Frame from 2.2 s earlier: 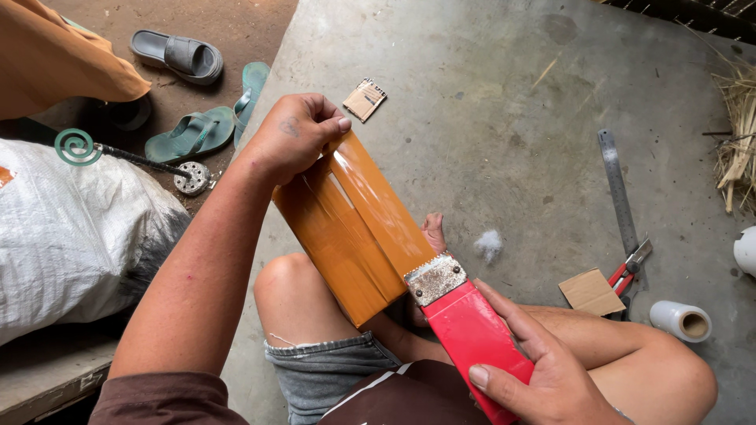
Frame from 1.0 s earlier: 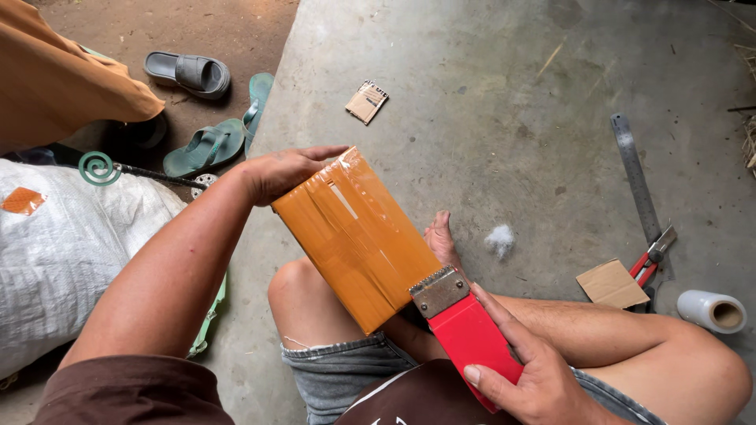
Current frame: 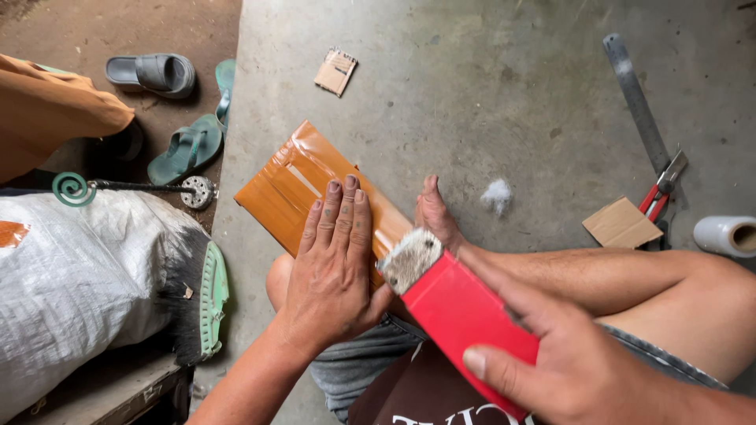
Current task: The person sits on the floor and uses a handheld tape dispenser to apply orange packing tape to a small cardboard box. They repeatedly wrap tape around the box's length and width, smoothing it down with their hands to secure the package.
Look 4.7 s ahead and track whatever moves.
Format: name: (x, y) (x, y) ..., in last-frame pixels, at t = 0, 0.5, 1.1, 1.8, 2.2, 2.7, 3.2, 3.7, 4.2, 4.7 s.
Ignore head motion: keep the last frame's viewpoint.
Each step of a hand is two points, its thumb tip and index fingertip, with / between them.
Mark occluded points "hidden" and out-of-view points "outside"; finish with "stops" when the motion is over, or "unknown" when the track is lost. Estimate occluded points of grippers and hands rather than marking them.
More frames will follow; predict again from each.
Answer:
orange-taped cardboard box: (313, 201) (321, 191) (327, 205) (324, 238) (331, 225) (327, 239) (317, 242) (338, 240) (317, 231) (303, 236)
red tape dispenser: (458, 313) (459, 301) (472, 305) (529, 198) (515, 198) stops
left hand: (387, 278)/(356, 191) (395, 274)/(375, 190) (423, 257)/(361, 187) (319, 223)/(240, 154) (261, 222)/(263, 211) (274, 263)/(255, 232) (268, 247)/(273, 261) (279, 256)/(243, 212) (259, 243)/(233, 209) (323, 263)/(240, 218)
right hand: (479, 362)/(457, 256) (471, 346)/(476, 264) (472, 326)/(471, 248) (508, 225)/(517, 182) (416, 235)/(419, 186) (402, 200)/(389, 179) (385, 218)/(380, 226) (398, 209)/(382, 166) (296, 307)/(286, 248) (341, 205)/(347, 176)

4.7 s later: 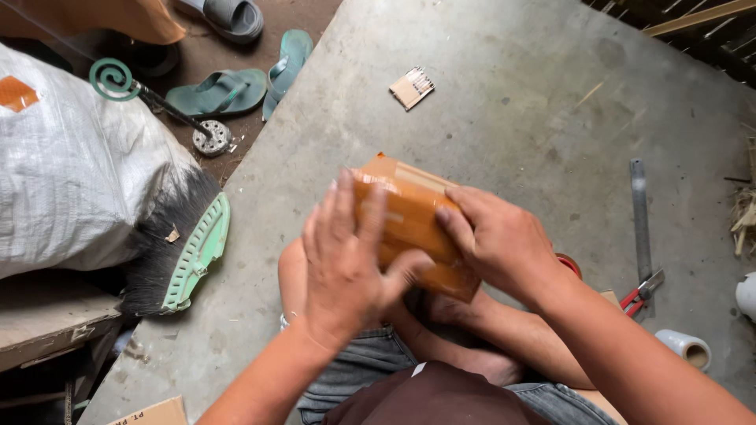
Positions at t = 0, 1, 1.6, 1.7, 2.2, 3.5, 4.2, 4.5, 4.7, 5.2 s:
orange-taped cardboard box: (408, 227) (418, 252) (421, 233) (430, 237) (446, 238) (423, 248) (411, 244) (411, 245) (400, 243) (462, 260)
red tape dispenser: (568, 266) (569, 264) (560, 254) (609, 268) (716, 350) (524, 344) (522, 323) (522, 333) (524, 331) (541, 332)
left hand: (422, 258)/(375, 186) (452, 274)/(390, 181) (466, 310)/(442, 232) (470, 347)/(462, 271) (561, 312)/(571, 273) (439, 138)/(416, 145) (425, 142)/(408, 151) (413, 158)/(418, 164) (399, 172)/(405, 177) (419, 309)/(485, 198)
right hand: (446, 212)/(454, 190) (531, 273)/(549, 240) (555, 261)/(583, 229) (623, 289)/(637, 243) outside (533, 381)/(535, 294) (536, 356)/(521, 276) (534, 368)/(530, 281) (536, 367)/(524, 281) (562, 373)/(544, 288)

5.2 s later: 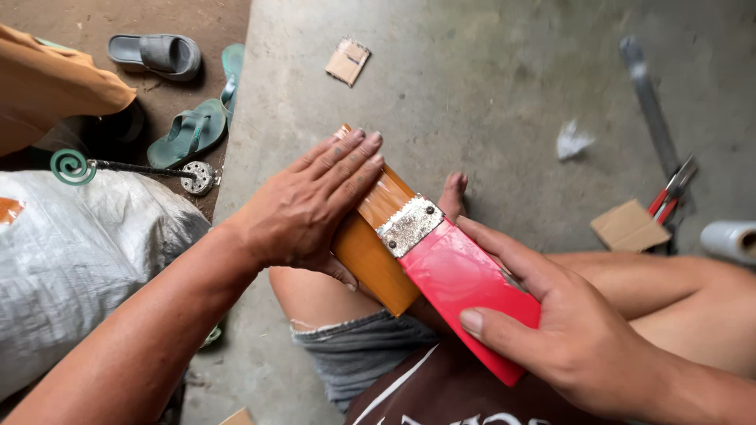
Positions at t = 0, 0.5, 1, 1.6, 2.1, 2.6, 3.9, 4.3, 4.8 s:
orange-taped cardboard box: (369, 230) (383, 224) (384, 232) (367, 223) (341, 236) (341, 270) (371, 296) (379, 207) (404, 162)
red tape dispenser: (458, 283) (536, 374) (499, 328) (522, 333) (495, 201) (451, 213) (496, 142) (515, 68) (543, 55)
left hand: (353, 288)/(379, 155) (357, 272)/(372, 153) (436, 310)/(438, 193) (444, 285)/(437, 219) (383, 211)/(332, 158) (297, 194)/(290, 214) (283, 353)/(244, 297) (346, 317)/(207, 263) (371, 253)/(267, 199)
right hand: (475, 324)/(458, 234) outside/(545, 338) (509, 361)/(495, 281) (526, 354)/(521, 285) (451, 258)/(456, 208) (407, 315)/(410, 254) (506, 211)/(485, 193) (565, 109)/(492, 128) (538, 104)/(511, 108)

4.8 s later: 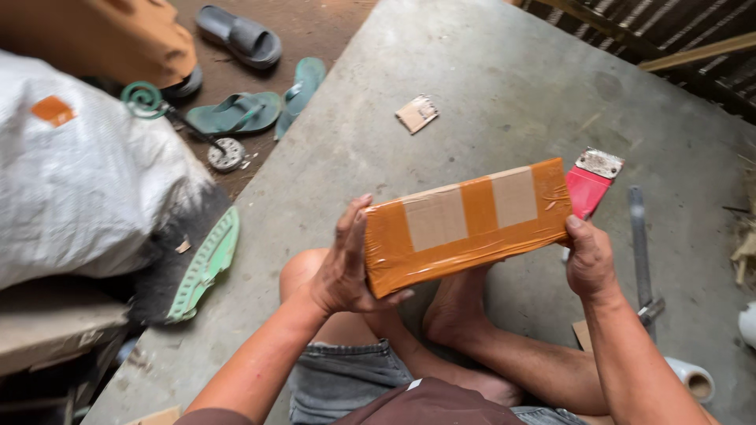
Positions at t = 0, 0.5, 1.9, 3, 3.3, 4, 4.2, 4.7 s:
orange-taped cardboard box: (467, 227) (447, 215) (429, 211) (413, 203) (419, 198) (418, 192) (420, 188) (422, 185)
red tape dispenser: (589, 185) (573, 186) (609, 289) (567, 277) (551, 272) (553, 282) (552, 278) (578, 306)
left hand: (409, 294)/(361, 215) (402, 251)/(385, 194) (417, 213)/(383, 181) (388, 228)/(357, 211) (391, 224)/(366, 212) (376, 218)/(372, 205) (401, 215)/(362, 219) (407, 217)/(360, 203)
right hand: (576, 221)/(548, 215) (543, 215)/(529, 212) (610, 298)/(615, 269) (570, 289)/(588, 254) (555, 284)/(571, 247) (563, 295)/(573, 255) (553, 299)/(579, 257) (587, 316)/(593, 281)

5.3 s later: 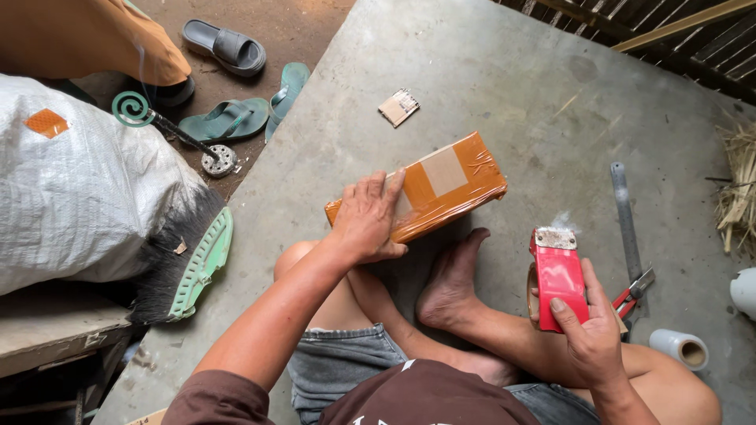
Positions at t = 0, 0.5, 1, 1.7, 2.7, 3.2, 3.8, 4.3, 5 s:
orange-taped cardboard box: (419, 192) (427, 187) (413, 176) (387, 197) (432, 210) (432, 210) (412, 226) stops
red tape dispenser: (556, 280) (499, 282) (531, 299) (543, 315) (531, 346) (491, 369) (494, 254) (491, 251) (501, 245)
left hand: (404, 254)/(400, 166) (380, 258)/(337, 180) (439, 223)/(430, 128) (381, 224)/(385, 224) (474, 321)/(498, 288) (472, 310)/(466, 315) (469, 164)/(459, 170) (462, 171)/(454, 176) (455, 162)/(452, 162)
right hand: (556, 302)/(580, 257) (501, 323)/(524, 258) (533, 324)/(551, 276) (541, 347)/(567, 295) (529, 401)/(519, 360) outside/(491, 355) (495, 263)/(508, 231) (494, 260)/(508, 229) (498, 262)/(513, 226)

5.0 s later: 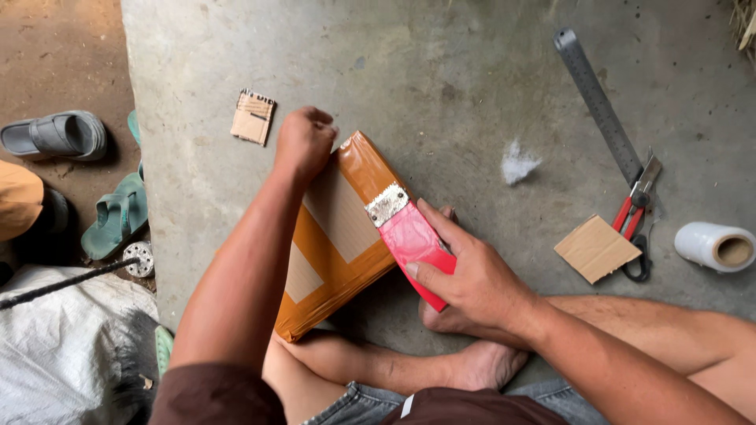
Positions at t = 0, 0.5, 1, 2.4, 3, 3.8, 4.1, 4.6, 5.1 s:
orange-taped cardboard box: (331, 234) (330, 220) (325, 220) (319, 228) (297, 214) (290, 257) (300, 260) (317, 261) (321, 255)
red tape dispenser: (413, 244) (460, 293) (457, 303) (456, 301) (444, 281) (399, 214) (439, 263) (461, 326) (461, 324)
left hand: (335, 118)/(334, 115) (380, 229)/(366, 120) (380, 223)/(369, 124) (325, 120)/(328, 153) (360, 257)/(326, 171) (379, 267)/(344, 166) (402, 263)/(361, 162) (402, 266)/(388, 158) (405, 268)/(397, 158)
right hand: (416, 277)/(422, 204) (464, 319)/(473, 251) (462, 330)/(473, 265) (456, 321)/(464, 262) (446, 300)/(448, 241) (393, 210)/(376, 169) (442, 277)/(442, 212) (466, 355)/(481, 281) (466, 355)/(482, 283)

